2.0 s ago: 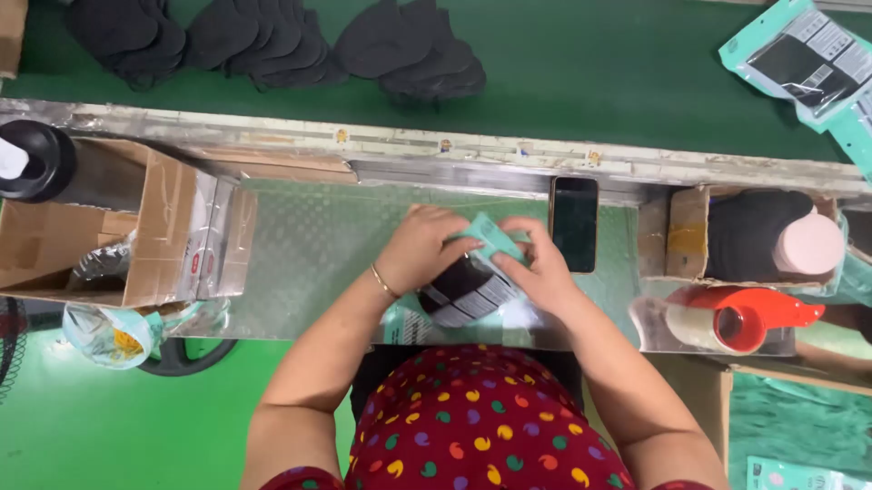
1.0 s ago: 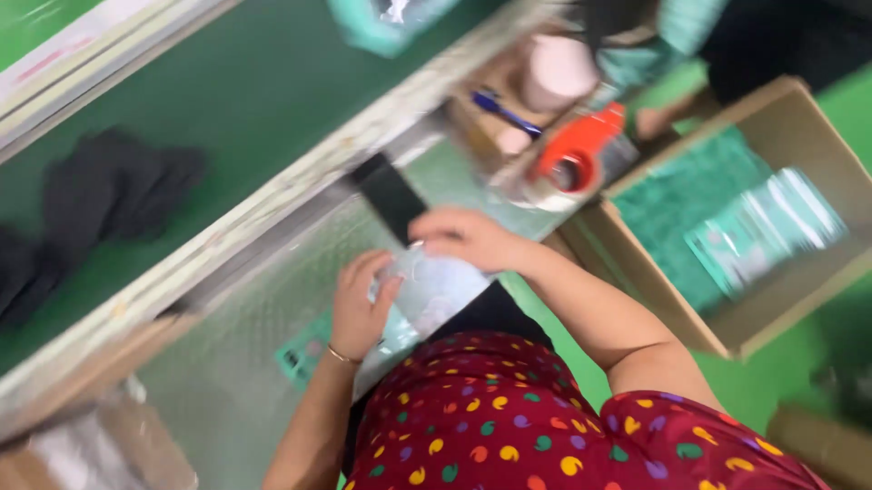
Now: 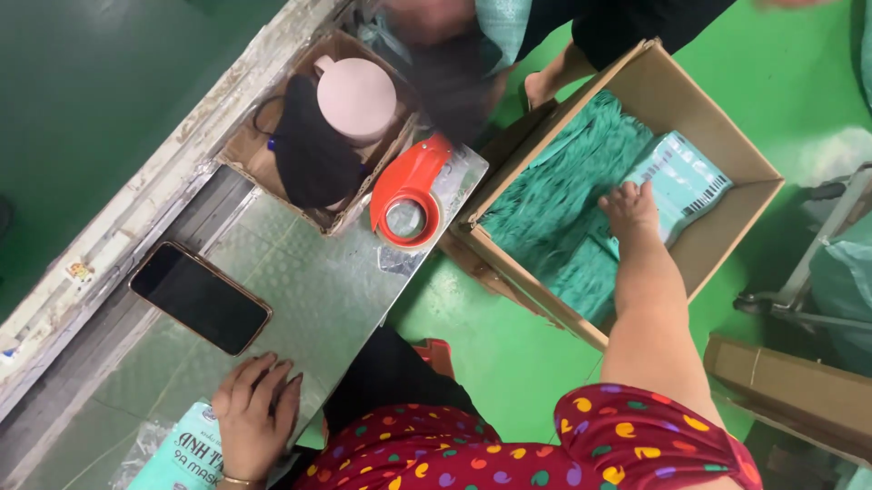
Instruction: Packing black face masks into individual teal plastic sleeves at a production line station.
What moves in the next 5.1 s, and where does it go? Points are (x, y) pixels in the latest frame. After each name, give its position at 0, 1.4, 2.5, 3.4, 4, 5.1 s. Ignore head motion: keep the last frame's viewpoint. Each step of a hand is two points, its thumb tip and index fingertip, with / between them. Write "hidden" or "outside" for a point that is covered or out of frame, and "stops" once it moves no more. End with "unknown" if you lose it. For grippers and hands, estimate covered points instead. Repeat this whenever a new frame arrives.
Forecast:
stack of teal plastic sleeves: (670, 188) outside outside stops
bunch of black face masks: outside outside outside (37, 297) (206, 408) (171, 382)
left hand: (296, 386)/(286, 366) outside/(128, 479) outside (125, 484)/(110, 479) (189, 459)/(105, 448) outside
right hand: (614, 213)/(604, 200) (175, 480)/(162, 480) (145, 305)/(64, 304) (65, 347)/(14, 244) (218, 454)/(160, 369) (190, 420)/(170, 396)

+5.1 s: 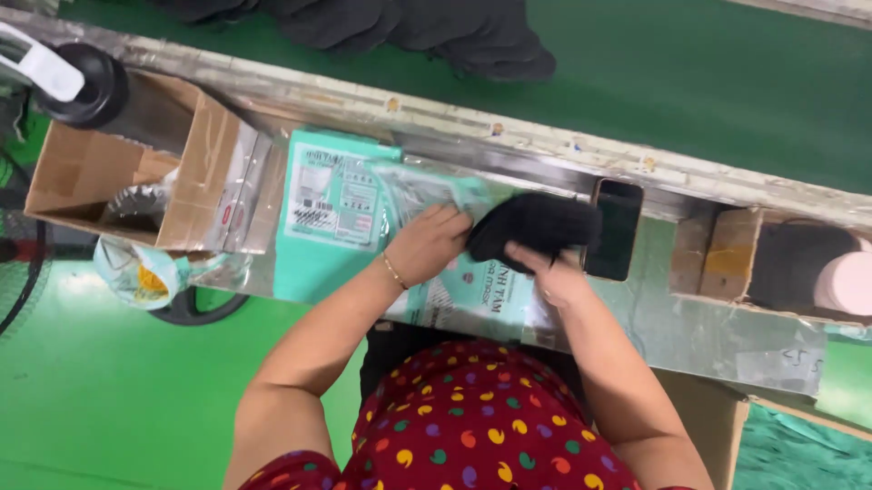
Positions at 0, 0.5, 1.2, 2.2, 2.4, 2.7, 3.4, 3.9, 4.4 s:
bunch of black face masks: (531, 229) (525, 239) (504, 287) (585, 314) (592, 292) outside stops
teal plastic sleeve: (429, 211) (475, 254) (511, 281) (601, 313) (608, 297) outside stops
left hand: (455, 243)/(457, 240) (484, 225)/(477, 206) (524, 255)/(514, 248) unknown
right hand: (513, 257)/(515, 232) (518, 266)/(515, 250) (523, 262)/(527, 258) (570, 298)/(580, 298) (599, 288)/(599, 292) (708, 247)/(704, 219) (518, 303)/(519, 287) (520, 307)/(521, 291) (518, 314)/(522, 300)

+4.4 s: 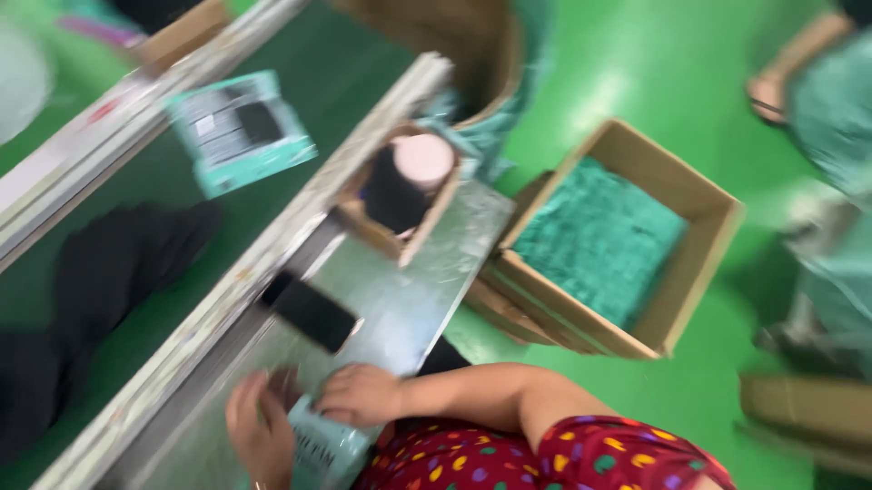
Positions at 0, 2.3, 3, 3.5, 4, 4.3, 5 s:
bunch of black face masks: (129, 259) (285, 419) (326, 391) (302, 422) (304, 418) (295, 341) (286, 395)
teal plastic sleeve: hidden hidden hidden hidden outside (192, 454) (239, 471)
left hand: (264, 391)/(262, 373) (274, 449)/(258, 411) outside outside outside outside/(232, 470) (186, 461)/(183, 464)
right hand: (330, 421)/(319, 412) (320, 459)/(276, 401) (338, 415)/(312, 421) (281, 460)/(245, 465) (308, 428)/(281, 414) (286, 391)/(289, 380) (287, 444)/(263, 432)

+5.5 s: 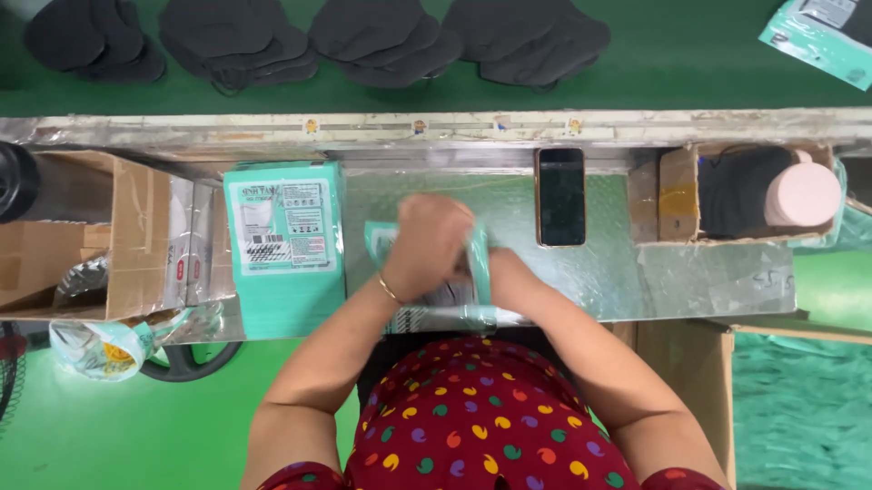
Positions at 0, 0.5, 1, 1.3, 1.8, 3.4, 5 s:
bunch of black face masks: (450, 279) (456, 281) (481, 227) outside stops
teal plastic sleeve: (433, 265) (453, 275) (493, 223) outside stops
bunch of black face masks: (529, 38) (529, 38) (529, 38) (529, 38) (584, 160) (473, 241) hidden
left hand: (469, 237)/(471, 235) (465, 244)/(460, 237) (448, 189)/(447, 168) (539, 85)/(514, 15) (483, 196)/(532, 169) (297, 185)/(283, 179) unknown
right hand: (459, 281)/(456, 269) (469, 250)/(472, 245) (548, 230)/(544, 224) (548, 237)/(538, 231) (541, 225)/(605, 170) (470, 261)/(470, 230) unknown

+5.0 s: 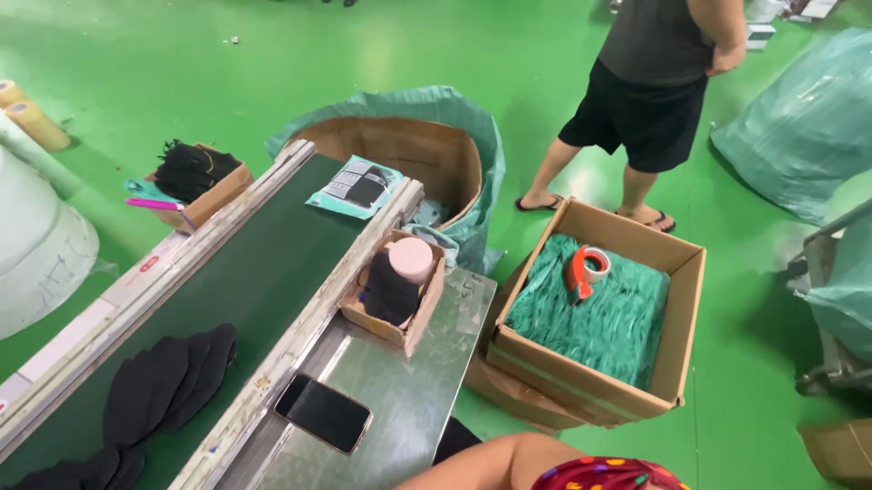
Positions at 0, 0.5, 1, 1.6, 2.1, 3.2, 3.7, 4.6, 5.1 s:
bunch of black face masks: hidden hidden outside outside (261, 410) (141, 330) stops
teal plastic sleeve: hidden hidden outside (239, 481) (257, 407) (126, 335) stops
bunch of black face masks: (170, 381) (170, 381) (170, 381) (170, 381) (170, 381) outside outside outside outside

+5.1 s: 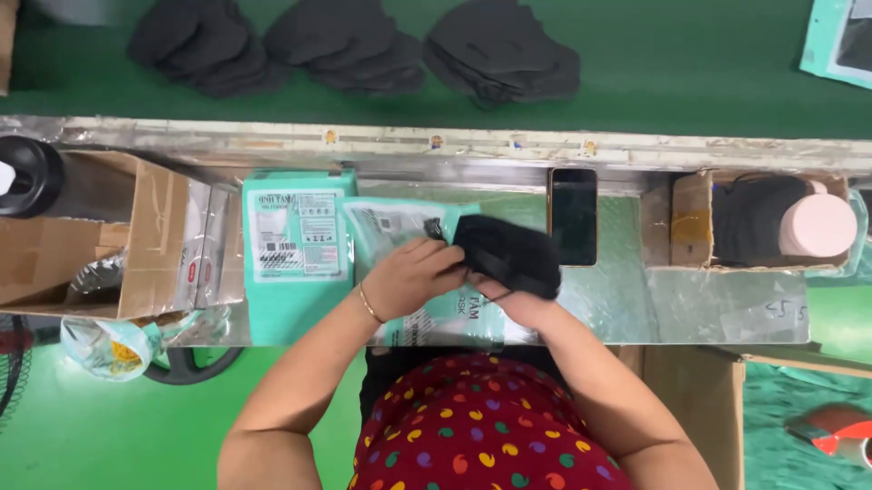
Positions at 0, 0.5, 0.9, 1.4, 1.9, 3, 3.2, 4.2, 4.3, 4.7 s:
bunch of black face masks: (507, 255) (477, 257) (470, 274) (472, 304) (452, 315) outside stops
teal plastic sleeve: (402, 238) (435, 274) (460, 263) (481, 304) (456, 292) outside stops
bunch of black face masks: (501, 52) (501, 52) (501, 52) (501, 52) (501, 52) (558, 7) (564, 4) (523, 232) (525, 241) (548, 222)
left hand: (456, 279)/(464, 265) (438, 241)/(437, 240) (459, 229)/(457, 223) (470, 278)/(468, 262) (441, 305)/(442, 297) (555, 48)/(582, 15) (556, 25)/(577, 7) (525, 90)/(543, 60) (538, 77)/(555, 52) (541, 92)/(549, 66)
right hand: (476, 266)/(477, 242) (476, 287)/(472, 266) (488, 292)/(482, 260) (506, 298)/(516, 249) (475, 309)/(491, 296) (491, 261)/(490, 256) (491, 256)/(490, 246) (517, 256)/(519, 238) (519, 263)/(520, 244) (542, 247)/(541, 228)

